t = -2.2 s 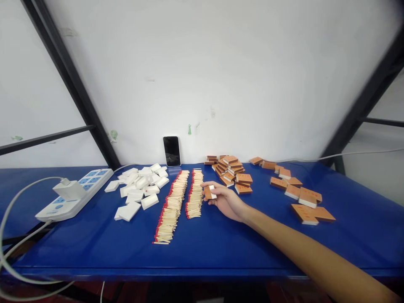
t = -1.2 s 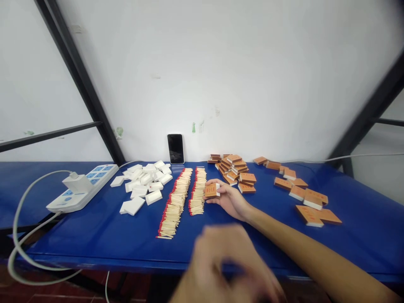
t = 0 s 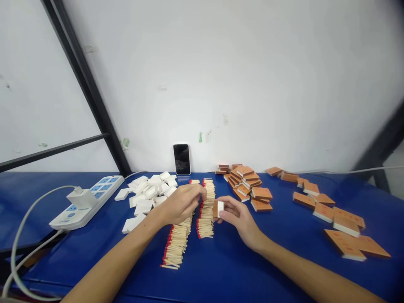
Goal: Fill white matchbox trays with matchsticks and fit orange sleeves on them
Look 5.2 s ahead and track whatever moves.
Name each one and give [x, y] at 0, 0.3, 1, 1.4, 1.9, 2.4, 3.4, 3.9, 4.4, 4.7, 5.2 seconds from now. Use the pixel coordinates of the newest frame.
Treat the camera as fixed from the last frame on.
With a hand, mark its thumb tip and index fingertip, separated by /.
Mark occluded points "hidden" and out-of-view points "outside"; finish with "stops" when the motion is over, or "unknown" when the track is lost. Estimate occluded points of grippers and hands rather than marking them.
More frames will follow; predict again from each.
orange matchbox sleeve: [216, 210] [216, 208] [213, 210] [214, 222] [213, 219] [217, 220] [217, 226] [213, 225] [213, 238] [214, 234] [216, 226]
white matchbox tray: [221, 209] [223, 209] [223, 211] [223, 223] [222, 218] [205, 222] [203, 224] [201, 225] [202, 239] [203, 234] [205, 225]
left hand: [196, 198]/[204, 201] [194, 211]/[199, 209] [199, 210]/[191, 221] [203, 217]/[204, 220] [207, 225]/[213, 217] [208, 227]/[216, 215] [211, 218]/[211, 226] [202, 233]/[207, 226] [206, 227]/[197, 226] [206, 216]/[201, 218] [200, 211]/[207, 211]
right hand: [217, 212]/[214, 204] [216, 213]/[215, 200] [219, 213]/[212, 199] [222, 226]/[213, 211] [222, 220]/[213, 207] [223, 220]/[213, 208] [219, 218]/[213, 224] [215, 235]/[213, 219] [218, 247]/[208, 234] [217, 241]/[209, 230] [219, 233]/[214, 222]

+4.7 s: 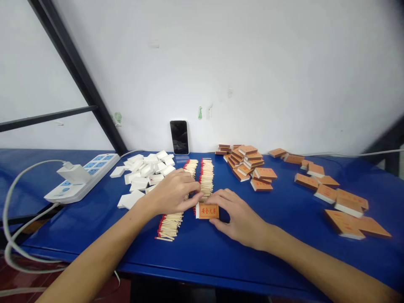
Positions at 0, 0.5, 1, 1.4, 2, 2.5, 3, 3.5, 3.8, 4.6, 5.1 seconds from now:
orange matchbox sleeve: [209, 211] [211, 203] [210, 203] [206, 207] [208, 208] [213, 209] [221, 204] [260, 166] [262, 169] [261, 171] [258, 169]
white matchbox tray: [198, 210] [200, 202] [198, 201] [194, 206] [194, 207] [197, 208] [198, 208] [198, 206] [199, 204] [190, 179] [163, 156]
small bunch of red-tipped matchsticks: [194, 202] [195, 202] [194, 201] hidden hidden hidden hidden hidden [199, 220] stops
left hand: [202, 194]/[197, 196] [195, 188]/[203, 189] [201, 210]/[208, 199] [195, 214]/[206, 199] [191, 215]/[194, 205] [191, 215]/[193, 205] [191, 215]/[195, 205] [190, 213]/[193, 204] [188, 211]/[195, 203] [183, 185]/[189, 178] [162, 161]/[162, 155]
right hand: [212, 218]/[204, 207] [215, 211]/[209, 199] [213, 209]/[208, 198] [210, 214]/[205, 203] [211, 215]/[207, 204] [218, 217]/[213, 207] [227, 211]/[219, 204] [263, 169]/[265, 169] [265, 170]/[268, 170] [260, 176]/[260, 168] [263, 180]/[258, 169]

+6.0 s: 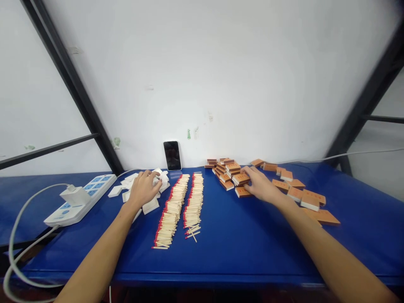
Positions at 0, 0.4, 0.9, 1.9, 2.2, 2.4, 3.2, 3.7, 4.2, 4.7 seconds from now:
left hand: [160, 180]/[159, 177] [162, 181]/[161, 179] [163, 181]/[162, 180] [172, 183]/[174, 184] [190, 214]/[195, 197] [194, 242]/[205, 213] [193, 227]/[202, 213] [191, 227]/[202, 211] [186, 230]/[205, 216] [183, 226]/[199, 227]
right hand: [247, 184]/[241, 175] [245, 181]/[237, 172] [244, 181]/[238, 167] [244, 186]/[244, 169] [241, 193]/[245, 168] [241, 193]/[244, 168] [238, 186]/[240, 171] [261, 163]/[264, 152] unknown

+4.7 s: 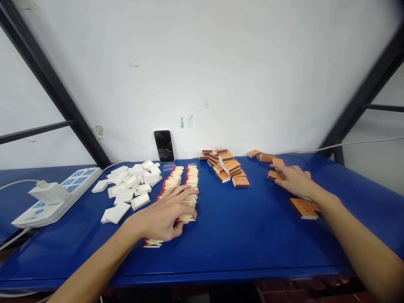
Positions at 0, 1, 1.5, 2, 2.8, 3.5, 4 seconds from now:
orange matchbox with white tray: [275, 176] [275, 177] [223, 228] [205, 230] [205, 229] [200, 223] [198, 218]
left hand: [176, 222]/[194, 223] [178, 224]/[196, 225] [174, 228]/[191, 197] [176, 229]/[191, 198] [181, 227]/[196, 205] [155, 231]/[175, 190] [157, 220]/[169, 185]
right hand: [275, 178]/[270, 167] [274, 178]/[269, 168] [233, 236]/[223, 232] [204, 234]/[198, 229] [204, 234]/[192, 227] [203, 229]/[189, 213] [205, 230]/[188, 208]

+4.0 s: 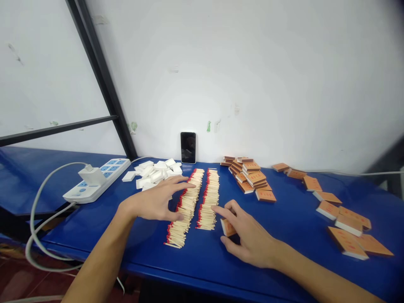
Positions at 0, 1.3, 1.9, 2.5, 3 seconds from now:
orange matchbox with white tray: [229, 226] [226, 218] [225, 215] [224, 209] [220, 215]
left hand: [181, 219]/[193, 186] [209, 203]/[218, 197] [213, 209]/[220, 202] [214, 206]/[221, 202] [213, 219]/[218, 209]
right hand: [226, 239]/[211, 212] [229, 211]/[221, 203] [229, 213]/[231, 209] [226, 218]/[223, 203] [225, 222]/[216, 214]

